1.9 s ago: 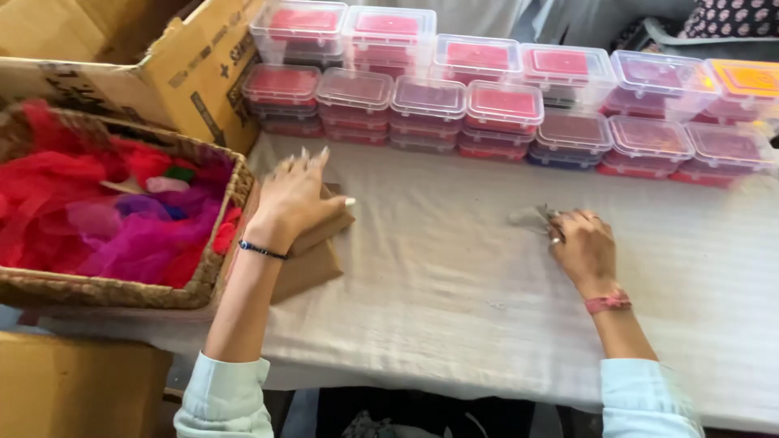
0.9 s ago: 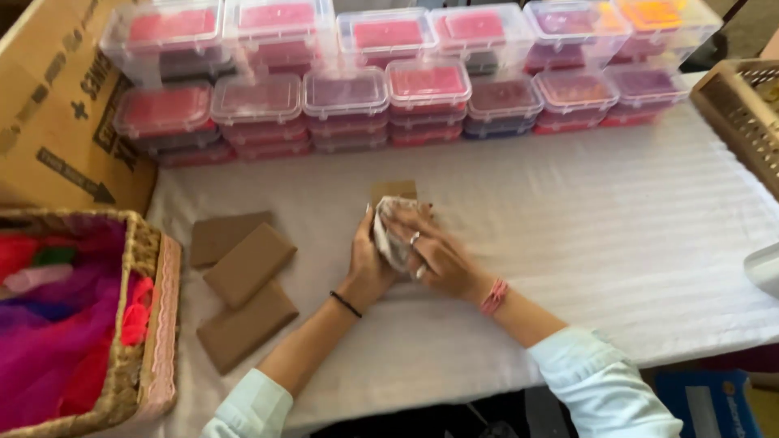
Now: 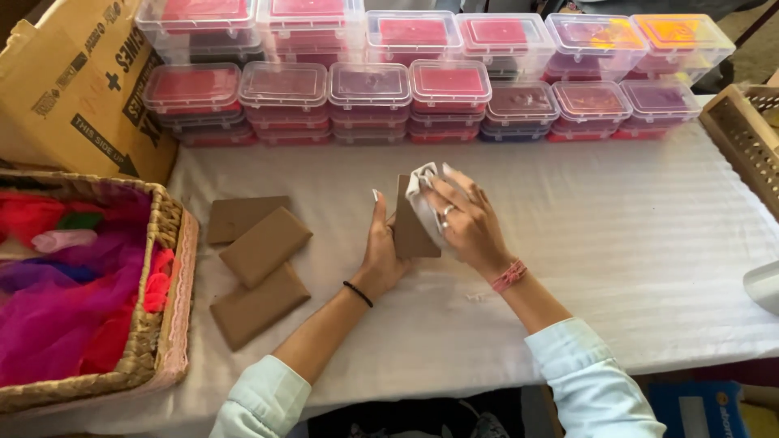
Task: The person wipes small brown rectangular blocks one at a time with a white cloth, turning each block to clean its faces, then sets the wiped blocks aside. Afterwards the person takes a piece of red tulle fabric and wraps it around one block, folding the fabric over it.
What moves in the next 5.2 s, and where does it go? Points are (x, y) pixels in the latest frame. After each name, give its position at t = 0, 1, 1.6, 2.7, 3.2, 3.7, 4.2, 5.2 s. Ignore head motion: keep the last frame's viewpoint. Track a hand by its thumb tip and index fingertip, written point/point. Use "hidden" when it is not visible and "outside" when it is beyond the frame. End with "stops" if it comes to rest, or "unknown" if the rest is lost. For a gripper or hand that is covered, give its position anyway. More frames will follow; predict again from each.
brown rectangular block: (413, 221) (406, 203) (410, 220) (397, 217) (401, 212) (399, 216) (409, 215) (394, 212)
white wiping cloth: (424, 198) (382, 228) (426, 186) (412, 202) (430, 199) (425, 205) (451, 193) (413, 212)
left hand: (374, 195)/(425, 204) (356, 196)/(408, 202) (371, 199)/(416, 207) (353, 194)/(408, 196) (360, 195)/(411, 203) (371, 197)/(403, 187) (392, 202)/(408, 206) (384, 206)/(412, 191)
right hand: (438, 211)/(424, 186) (400, 253)/(381, 244) (431, 203)/(429, 188) (423, 220)/(423, 196) (435, 213)/(434, 198) (432, 221)/(428, 204) (464, 184)/(465, 172) (430, 228)/(422, 208)

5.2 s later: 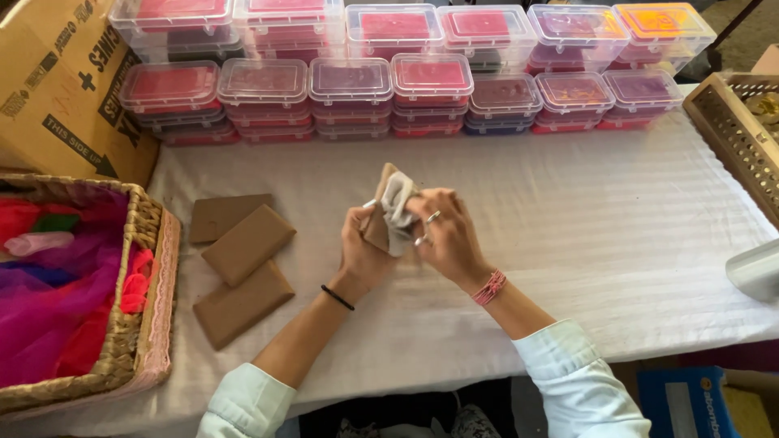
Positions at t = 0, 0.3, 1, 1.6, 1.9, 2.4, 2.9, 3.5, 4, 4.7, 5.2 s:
brown rectangular block: (380, 209) (393, 235) (393, 208) (404, 198) (387, 206) (385, 194) (412, 223) (395, 214) (367, 197) (355, 199) (403, 206)
white wiping cloth: (398, 209) (405, 203) (398, 226) (377, 222) (396, 221) (384, 218) (447, 182) (454, 188) (399, 227) (387, 214) (433, 174)
left hand: (369, 203)/(397, 189) (378, 205)/(406, 199) (367, 203)/(396, 198) (371, 205)/(402, 204) (364, 200)/(398, 193) (361, 197)/(396, 190) (391, 209)/(419, 209) (371, 201)/(390, 219) (344, 193)/(361, 192) (333, 196)/(345, 191) (390, 212)/(393, 197)
right hand: (416, 225)/(407, 205) (424, 208)/(411, 189) (406, 235)/(403, 220) (398, 243)/(384, 238) (414, 239)/(401, 230) (406, 243)/(390, 235) (465, 182)/(458, 165) (479, 172)/(473, 177) (421, 234)/(399, 209) (396, 237)/(384, 217) (443, 201)/(431, 182)

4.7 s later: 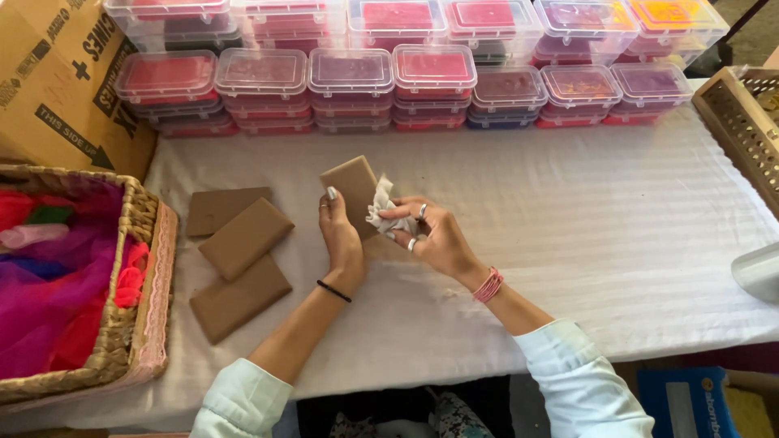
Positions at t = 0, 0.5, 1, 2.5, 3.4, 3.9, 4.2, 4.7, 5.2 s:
brown rectangular block: (354, 195) (402, 202) (391, 210) (390, 195) (391, 199) (384, 207) (399, 199) (383, 194) (401, 197)
white wiping cloth: (386, 209) (434, 169) (400, 171) (417, 173) (416, 175) (410, 181) (424, 175) (412, 176) (431, 172)
left hand: (332, 191)/(344, 186) (389, 208)/(392, 193) (367, 202)/(379, 189) (357, 191)/(380, 184) (359, 189)/(385, 183) (363, 190)/(391, 182) (366, 189)/(393, 180) (353, 188)/(380, 179) (363, 189)/(391, 182)
right hand: (395, 234)/(383, 213) (443, 196)/(431, 177) (420, 205)/(405, 175) (423, 211)/(408, 188) (424, 206)/(416, 184) (406, 219)/(396, 202) (433, 196)/(425, 182) (432, 221)/(403, 200) (435, 183)/(433, 157)

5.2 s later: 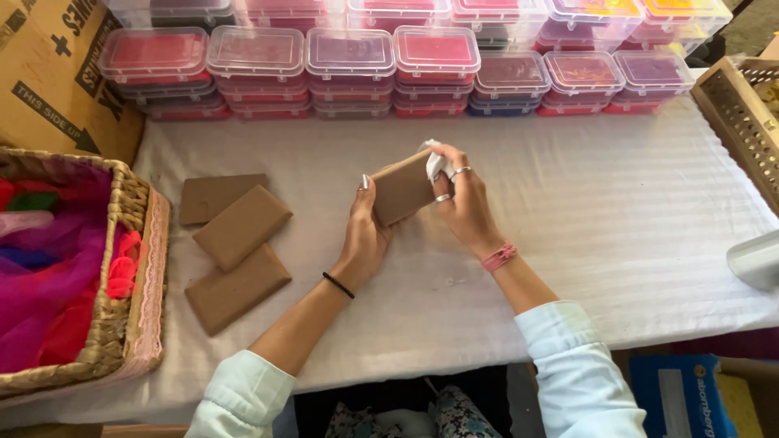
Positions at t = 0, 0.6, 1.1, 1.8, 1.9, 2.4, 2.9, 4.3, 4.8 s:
brown rectangular block: (403, 187) (403, 193) (435, 171) (434, 171) (423, 183) (415, 180) (423, 181) (424, 183) (431, 185)
white wiping cloth: (435, 162) (443, 193) (477, 173) (476, 175) (462, 182) (465, 204) hidden (518, 297) (651, 317)
left hand: (363, 178)/(392, 172) (354, 180)/(374, 176) (359, 177)/(385, 180) (389, 186)/(379, 161) (398, 191)/(375, 161) (393, 188)/(375, 163) (397, 189)/(381, 164) (400, 190)/(384, 164) (407, 192)/(392, 167)
right hand: (438, 173)/(437, 146) (444, 177)/(430, 165) (480, 159)/(473, 147) (479, 161)/(473, 151) (464, 168)/(458, 158) (453, 183)/(461, 197) (391, 301)/(371, 292) (492, 292)/(489, 294) unknown

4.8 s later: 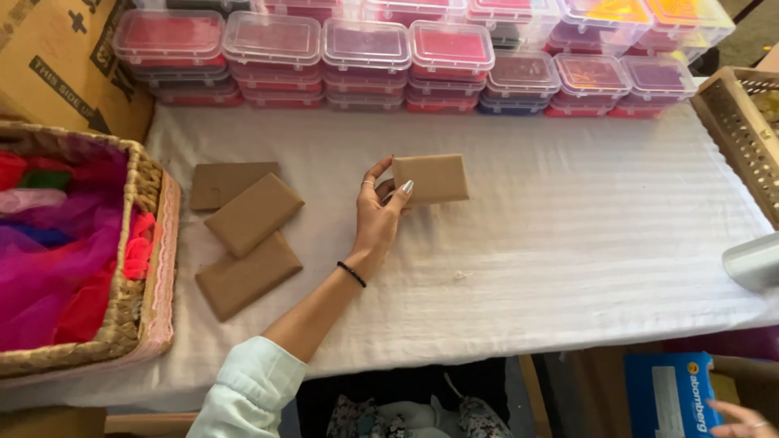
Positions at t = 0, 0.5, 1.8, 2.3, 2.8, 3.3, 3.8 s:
brown rectangular block: (431, 179) (429, 178) (449, 169) (446, 168) (417, 169) (408, 174) (393, 170)
white wiping cloth: (644, 311) (771, 332) (422, 161) (429, 155) (450, 143) (434, 149) (433, 155)
left hand: (407, 185)/(392, 160) (408, 186)/(395, 164) (414, 205)/(412, 172) (411, 203)/(411, 168) (403, 187)/(397, 163) (394, 180)/(393, 168) (377, 173)/(382, 166)

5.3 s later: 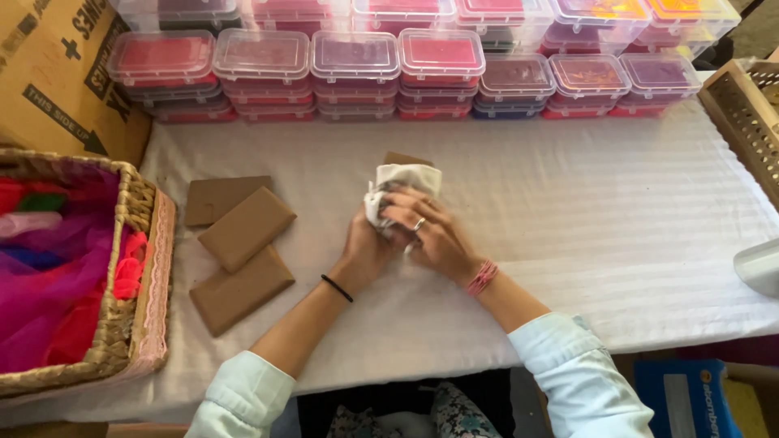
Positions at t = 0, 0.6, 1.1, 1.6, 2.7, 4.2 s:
brown rectangular block: (405, 176) (396, 182) (401, 205) (403, 183) (416, 206) (371, 180)
white wiping cloth: (399, 191) (397, 198) (412, 169) (408, 190) (448, 183) (409, 196)
left hand: (372, 192)/(403, 191) (369, 189)/(400, 187) (383, 202)/(411, 206) (364, 182)/(404, 187) (388, 195)/(405, 202) (337, 169)/(388, 159)
right hand: (395, 227)/(387, 209) (404, 236)/(398, 227) (407, 215)/(390, 194) (417, 232)/(405, 219) (461, 174)/(447, 164) (430, 212)/(411, 197)

